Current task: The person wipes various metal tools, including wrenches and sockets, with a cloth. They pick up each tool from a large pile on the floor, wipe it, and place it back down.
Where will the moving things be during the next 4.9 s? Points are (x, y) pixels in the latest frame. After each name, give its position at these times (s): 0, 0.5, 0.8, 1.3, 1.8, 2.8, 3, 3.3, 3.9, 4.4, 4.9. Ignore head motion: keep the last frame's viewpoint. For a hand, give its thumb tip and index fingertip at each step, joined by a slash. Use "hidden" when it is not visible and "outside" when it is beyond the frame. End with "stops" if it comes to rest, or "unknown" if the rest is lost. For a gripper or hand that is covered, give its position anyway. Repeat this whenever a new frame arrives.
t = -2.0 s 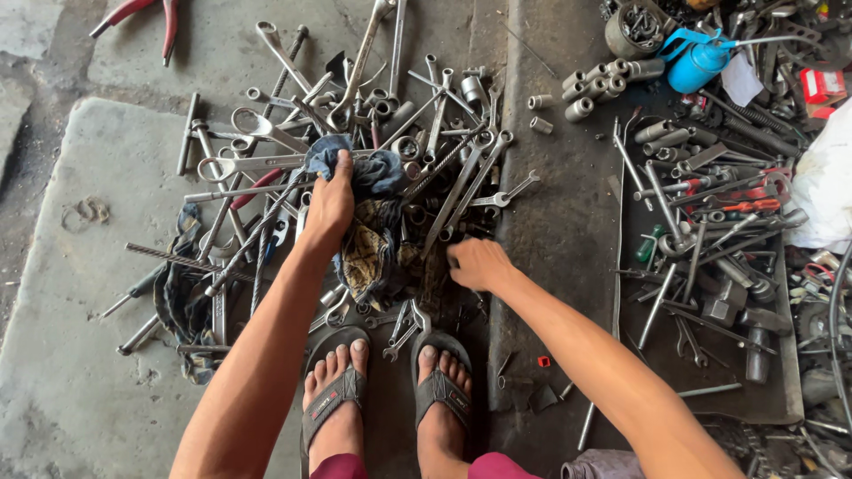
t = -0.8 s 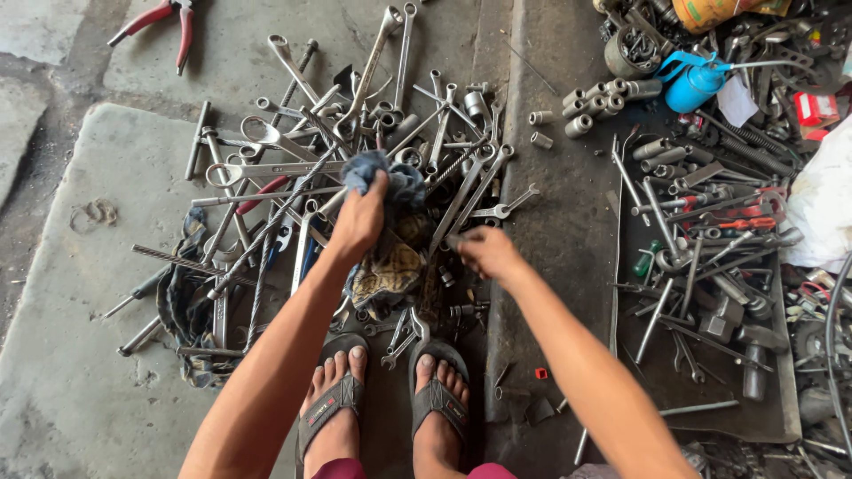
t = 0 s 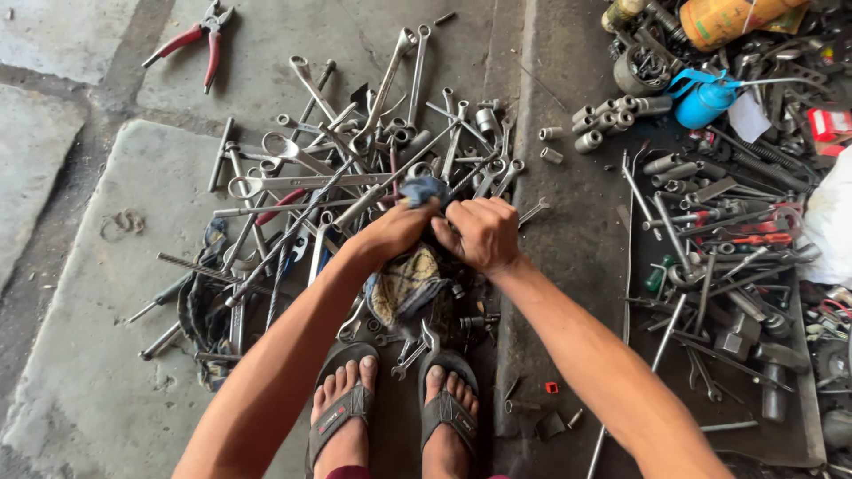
blue and yellow patterned cloth: (410, 259) (433, 219) (431, 255) (426, 237) (413, 242) (401, 299) (411, 287) (386, 274) (385, 274) (384, 276) (410, 238)
short steel socket: hidden hidden hidden (467, 223) (426, 219) (429, 284) (450, 259) (547, 242) (646, 264) (637, 261) (637, 261)
small open-ended wrench: (531, 213) (531, 213) (531, 213) (531, 213) (531, 213) (531, 213) (531, 213) (531, 213) (531, 213) (525, 223) (426, 234)
left hand: (427, 197)/(434, 210) (431, 224)/(435, 208) (437, 213)/(442, 226) (410, 204)/(416, 212) (403, 204)/(422, 214) (415, 253)/(422, 259) (407, 237)/(408, 260) (376, 223)/(375, 252) (378, 221)/(370, 257) (376, 221)/(373, 253) (405, 209)/(419, 216)
right hand: (436, 210)/(461, 225) (453, 205)/(453, 234) (450, 212)/(465, 229) (467, 209)/(437, 216) (438, 221)/(439, 199) (424, 282)/(430, 273) (447, 249)/(444, 255) (557, 239)/(551, 240) (620, 260)/(643, 272) (541, 223)/(538, 216) (429, 221)/(429, 223)

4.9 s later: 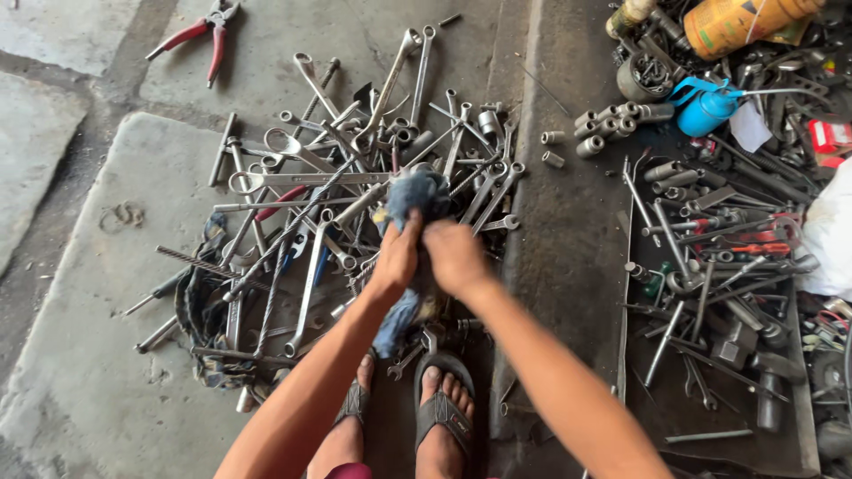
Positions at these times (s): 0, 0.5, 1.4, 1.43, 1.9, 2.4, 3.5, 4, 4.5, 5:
blue and yellow patterned cloth: (413, 239) (394, 218) (405, 220) (406, 220) (398, 223) (378, 208) (403, 257) (345, 216) (396, 228) (385, 243)
small open-ended wrench: (429, 233) (400, 241) (425, 229) (425, 229) (426, 225) (422, 224) (434, 211) (435, 182) (420, 199) (409, 224)
left hand: (409, 211)/(422, 219) (392, 177)/(391, 187) (410, 182)/(413, 187) (410, 181)/(413, 188) (402, 171)/(412, 188) (370, 171)/(373, 187) (427, 224)/(405, 254) (327, 169)/(340, 207) (391, 190)/(386, 214) (363, 178)/(370, 214)
right hand: (432, 223)/(432, 226) (402, 242)/(408, 253) (418, 242)/(429, 254) (418, 242)/(429, 255) (423, 240)/(430, 262) (424, 244)/(434, 265) (432, 213)/(434, 224) (455, 181)/(461, 198) (422, 207)/(421, 226) (417, 238)/(425, 255)

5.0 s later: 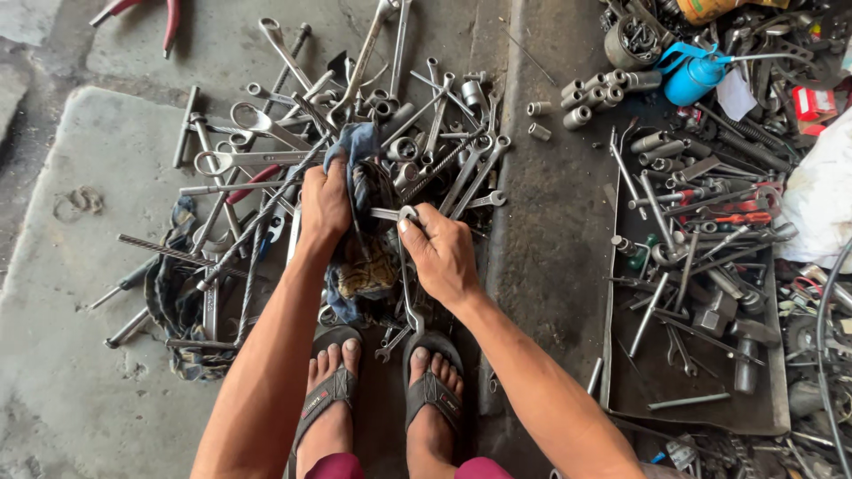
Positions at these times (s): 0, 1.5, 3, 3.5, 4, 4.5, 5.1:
blue and yellow patterned cloth: (363, 220) (357, 242) (348, 225) (362, 206) (367, 203) (404, 210) (395, 232)
small open-ended wrench: (391, 214) (475, 243) (447, 200) (380, 223) (380, 215) (420, 224) (445, 235)
left hand: (337, 148)/(346, 187) (365, 200)/(352, 226) (291, 170)/(336, 171) (360, 160)/(367, 190) (365, 155)/(376, 181) (403, 194)/(417, 219) (386, 190)/(402, 202)
right hand: (399, 217)/(408, 235) (472, 211)/(471, 225) (450, 212)/(448, 213) (384, 242)/(392, 245) (387, 227)/(391, 227) (418, 224)/(407, 222) (444, 243)/(447, 241)

